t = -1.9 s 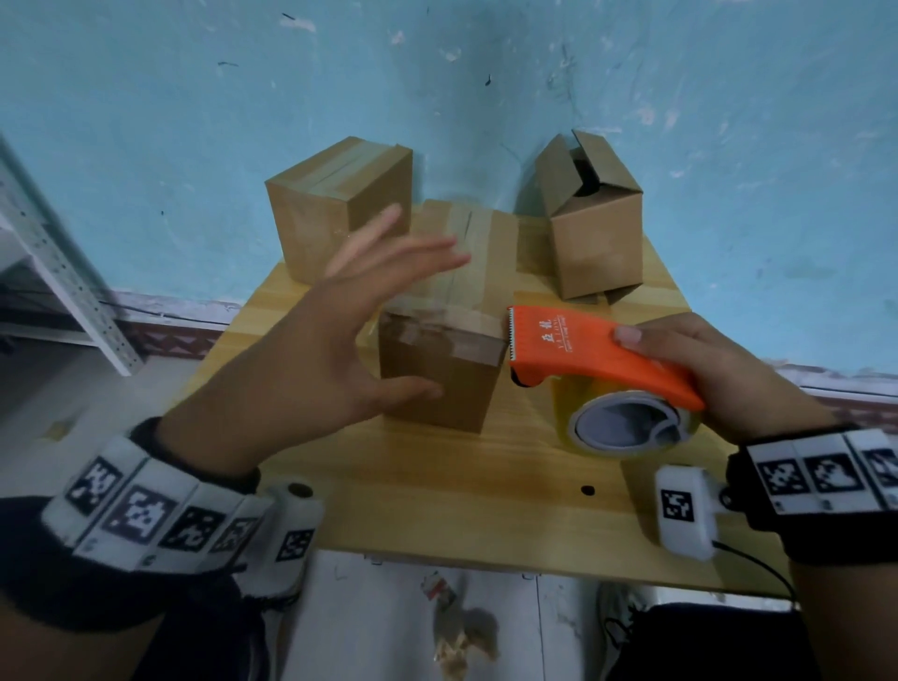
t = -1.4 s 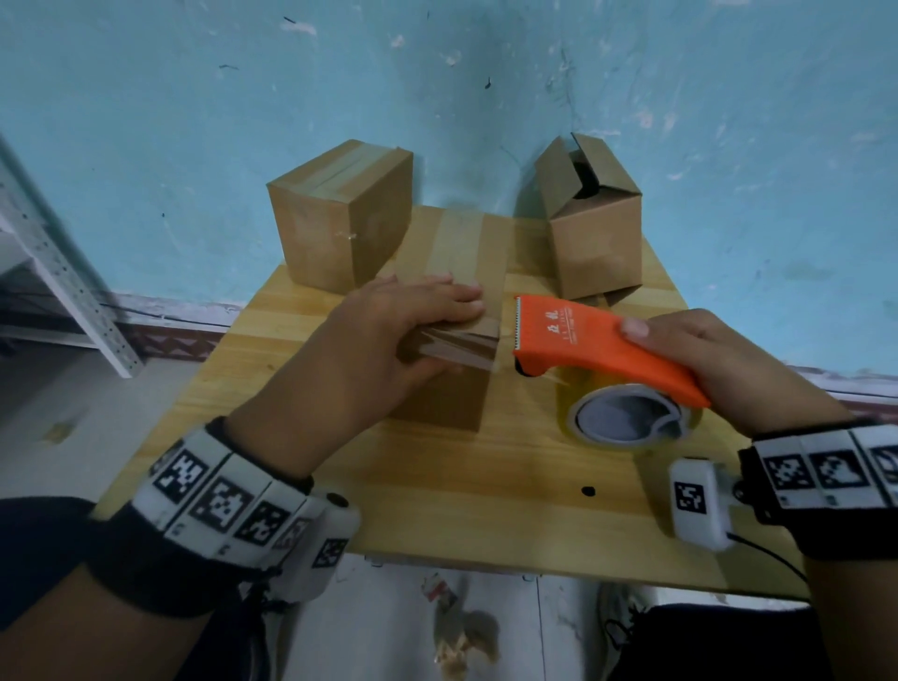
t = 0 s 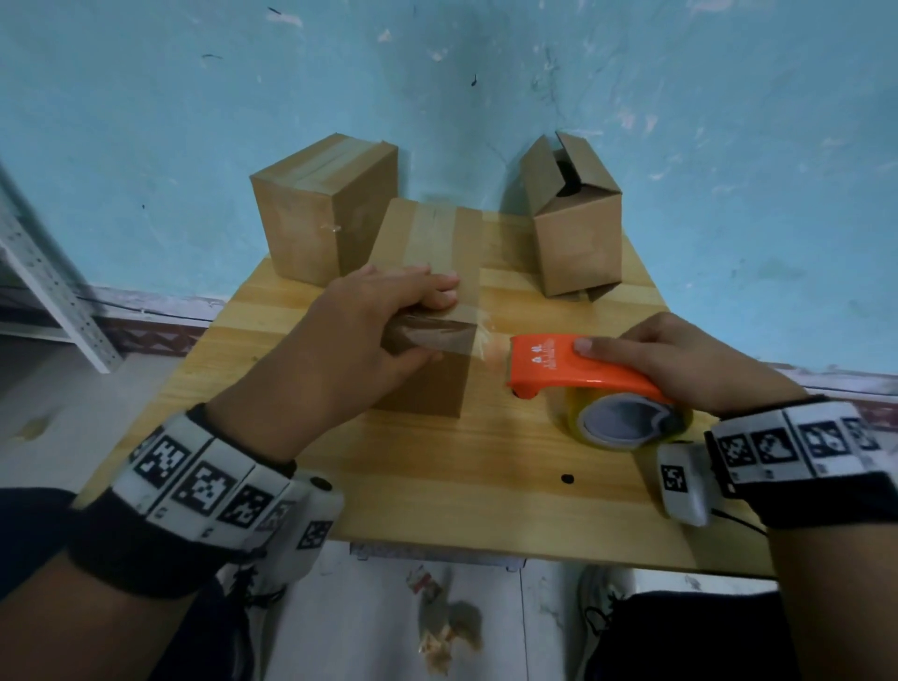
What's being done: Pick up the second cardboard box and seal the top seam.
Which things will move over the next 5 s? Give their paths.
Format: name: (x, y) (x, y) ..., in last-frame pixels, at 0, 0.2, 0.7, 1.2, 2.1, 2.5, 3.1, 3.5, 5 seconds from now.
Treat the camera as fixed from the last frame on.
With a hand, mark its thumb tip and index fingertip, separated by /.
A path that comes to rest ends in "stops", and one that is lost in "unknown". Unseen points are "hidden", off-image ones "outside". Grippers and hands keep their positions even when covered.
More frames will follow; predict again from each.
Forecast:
closed brown cardboard box: (425, 309) (424, 307) (414, 305) (412, 306) stops
orange tape dispenser with tape roll: (600, 386) (563, 374) (521, 324) (511, 317) (542, 350) (541, 389) (501, 373) stops
left hand: (441, 354)/(457, 292) (440, 354)/(459, 285) (434, 349)/(452, 283) (437, 348)/(451, 291) (447, 353)/(451, 279) (436, 316)/(448, 280) (441, 346)/(444, 299) (395, 365)/(440, 304) (356, 317)/(340, 315)
right hand: (570, 340)/(624, 390) (532, 333)/(575, 375) (494, 277)/(561, 293) (492, 266)/(525, 276) (533, 303)/(579, 341) (530, 325)/(575, 361) (478, 347)/(453, 360) (458, 361)/(406, 340) (442, 355)/(448, 281)

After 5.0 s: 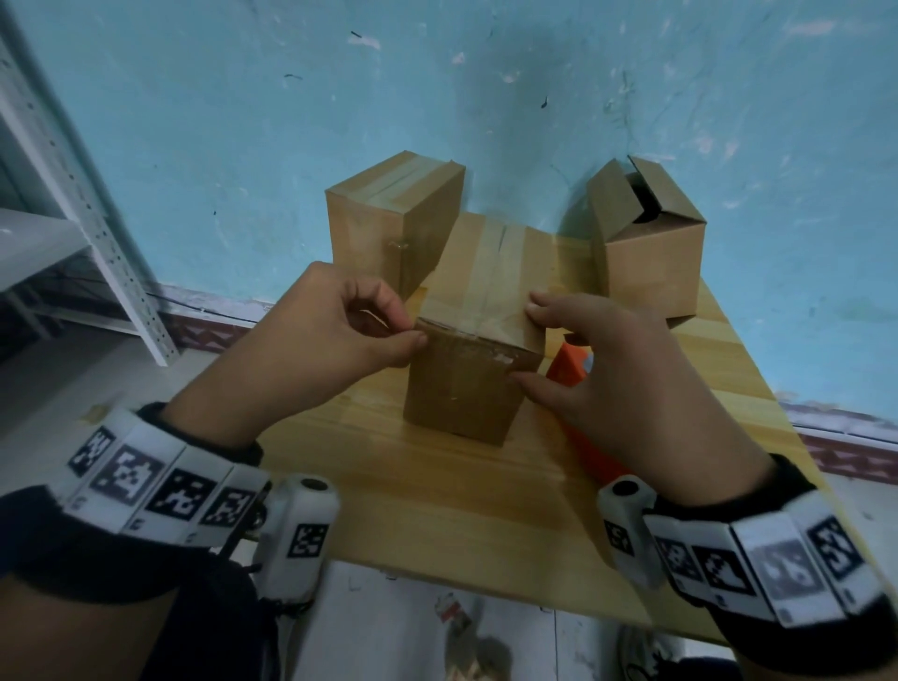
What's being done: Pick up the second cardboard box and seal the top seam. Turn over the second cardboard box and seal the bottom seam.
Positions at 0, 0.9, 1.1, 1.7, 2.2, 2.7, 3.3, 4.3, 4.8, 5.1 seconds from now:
closed brown cardboard box: (480, 331) (475, 331) (478, 333) (482, 337) (482, 335) (487, 332) (480, 317) (477, 337) (492, 341) (499, 334)
orange tape dispenser with tape roll: (592, 414) (592, 414) (592, 414) (592, 414) (592, 414) (592, 414) (633, 419) (715, 339) (714, 333) (747, 326)
left hand: (429, 340)/(413, 337) (447, 366)/(460, 285) (441, 357)/(458, 303) (451, 363)/(459, 316) (438, 358)/(459, 303) (461, 326)/(488, 281) (403, 347)/(483, 254) (411, 301)/(446, 296) (613, 298)/(509, 269) (560, 371)/(523, 287)
right hand: (514, 386)/(524, 308) (513, 386)/(518, 306) (492, 396)/(516, 297) (512, 389)/(517, 317) (543, 369)/(514, 327) (582, 399)/(593, 328) (612, 452)/(653, 433) (770, 289)/(763, 352) (779, 288)/(737, 338) (798, 277)/(760, 321)

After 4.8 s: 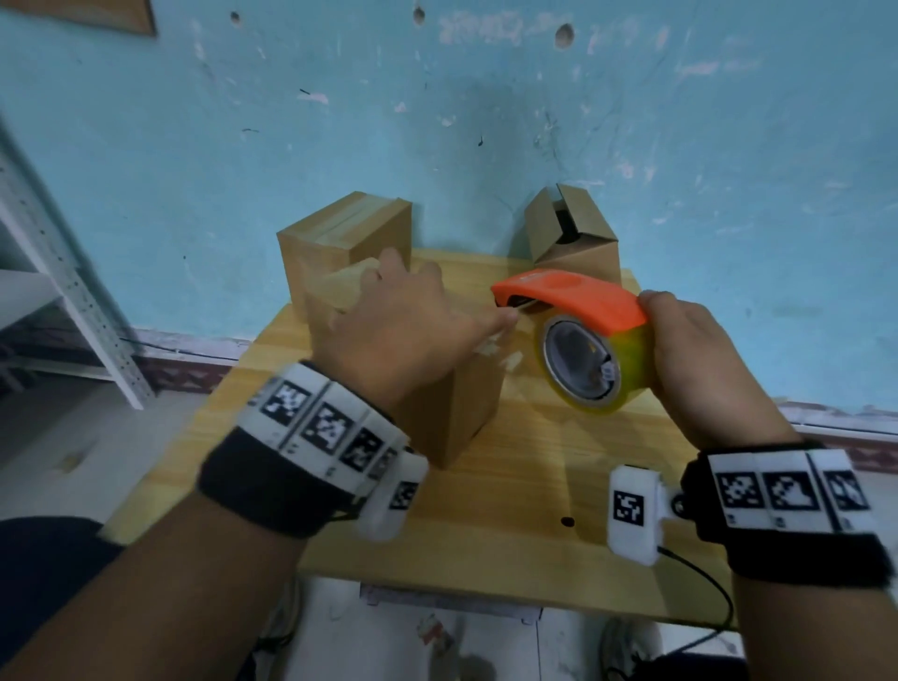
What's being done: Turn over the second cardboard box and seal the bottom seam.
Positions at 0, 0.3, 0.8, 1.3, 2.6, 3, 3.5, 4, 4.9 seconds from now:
closed brown cardboard box: (415, 358) (426, 352) (466, 351) (478, 369) (487, 366) stops
orange tape dispenser with tape roll: (582, 337) (589, 329) (586, 310) (542, 291) (573, 281) (649, 347) (690, 395) (652, 410) (644, 413)
left hand: (514, 313)/(436, 294) (486, 381)/(450, 309) (478, 428)/(480, 308) (500, 426)/(499, 307) (421, 259)/(432, 266) (431, 304)/(436, 317) (454, 325)/(445, 347) (433, 345)/(431, 358) (428, 379)/(422, 430)
right hand: (652, 295)/(630, 341) (659, 285)/(635, 325) (648, 252)/(606, 282) (607, 241)/(570, 256) (628, 207)/(633, 215) (697, 291)/(671, 292) (731, 342)/(718, 381) (691, 366)/(660, 382) (685, 369)/(641, 384)

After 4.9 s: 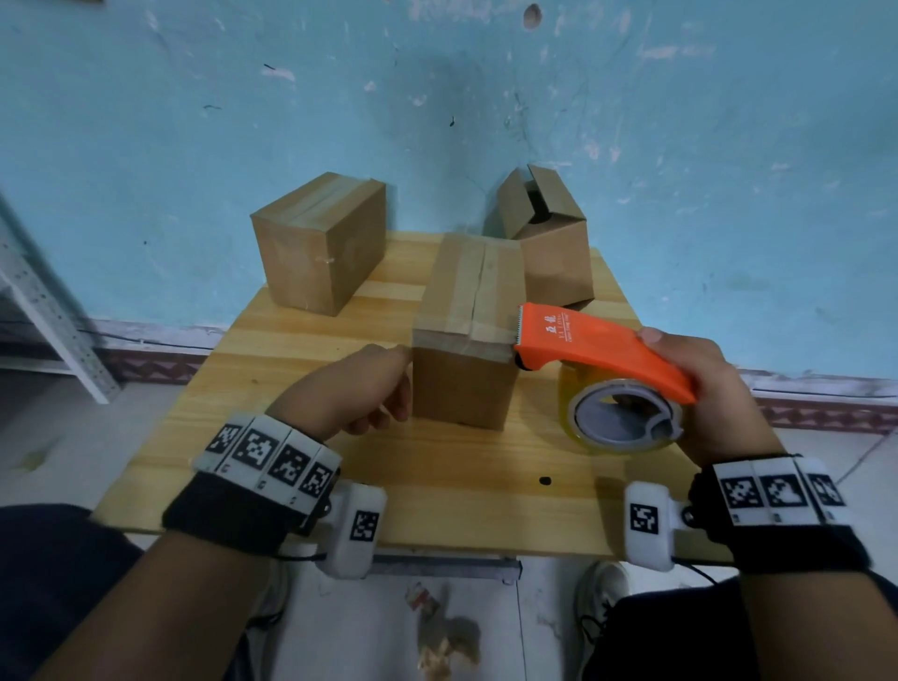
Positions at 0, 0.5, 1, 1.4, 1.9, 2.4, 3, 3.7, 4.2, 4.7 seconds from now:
closed brown cardboard box: (469, 333) (439, 332) (439, 336) (444, 336) (445, 335) (439, 336) (451, 334) (447, 342) (450, 340) (445, 320)
orange tape dispenser with tape roll: (612, 374) (570, 368) (575, 368) (610, 380) (596, 388) (591, 328) (605, 330) (546, 397) stops
left hand: (412, 355)/(409, 403) (444, 393)/(475, 294) (447, 367)/(471, 301) (448, 370)/(470, 300) (452, 371)/(472, 300) (450, 369)/(472, 298) (454, 393)/(482, 301) (495, 357)/(480, 307) (485, 371)/(478, 311) (463, 351)/(472, 292)
right hand: (647, 335)/(609, 352) (605, 333)/(570, 353) (615, 332)/(586, 356) (645, 343)/(624, 366) (597, 347)/(615, 387) (551, 279)/(617, 290) (576, 281)/(635, 306) (520, 357)/(553, 381) (511, 362)/(502, 376) (474, 343)/(496, 360)

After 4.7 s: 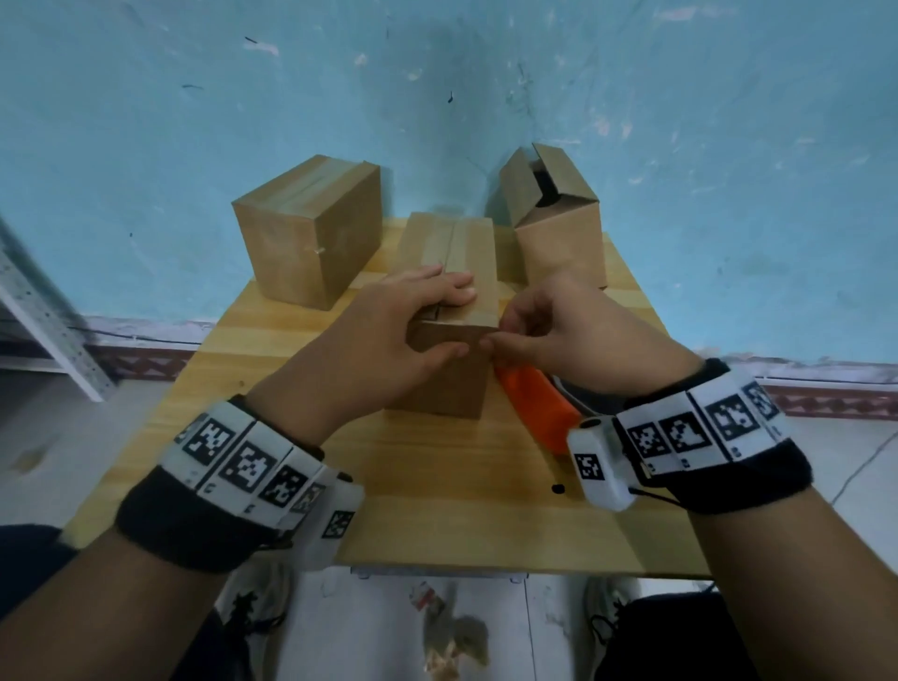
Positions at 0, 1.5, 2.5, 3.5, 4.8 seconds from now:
closed brown cardboard box: (445, 317) (426, 321) (435, 328) stops
left hand: (466, 349)/(476, 283) (392, 367)/(425, 311) (366, 342)/(428, 331) (385, 355)/(421, 319) (360, 350)/(422, 322)
right hand: (478, 340)/(503, 359) (462, 333)/(480, 280) (502, 339)/(466, 309) (505, 330)/(481, 301) (498, 340)/(502, 372)

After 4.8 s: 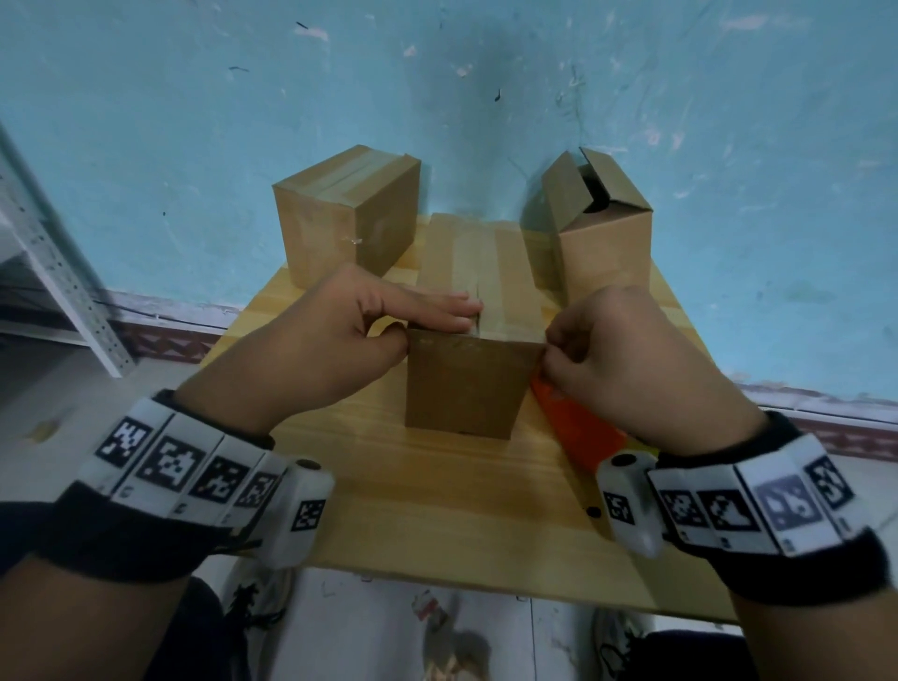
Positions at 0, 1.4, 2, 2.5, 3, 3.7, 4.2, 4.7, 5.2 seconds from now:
closed brown cardboard box: (474, 330) (465, 304) (468, 297) (449, 290) (449, 279) (455, 302) (472, 352) (479, 358) (483, 356)
orange tape dispenser with tape roll: (589, 418) (589, 418) (589, 418) (589, 418) (589, 418) (589, 418) (589, 418) (615, 414) (717, 229)
left hand: (399, 346)/(470, 322) (401, 303)/(399, 244) (400, 327)/(392, 253) (467, 331)/(460, 245) (465, 223)/(412, 206) (385, 262)/(334, 157) (391, 307)/(399, 271) (390, 301)/(413, 267) (393, 304)/(426, 286)
right hand: (547, 347)/(550, 382) (500, 318)/(503, 293) (520, 343)/(512, 305) (484, 360)/(497, 286) (490, 349)/(495, 341) (509, 378)/(579, 194) (535, 338)/(529, 257) (572, 456)/(579, 389) (773, 195)/(690, 192)

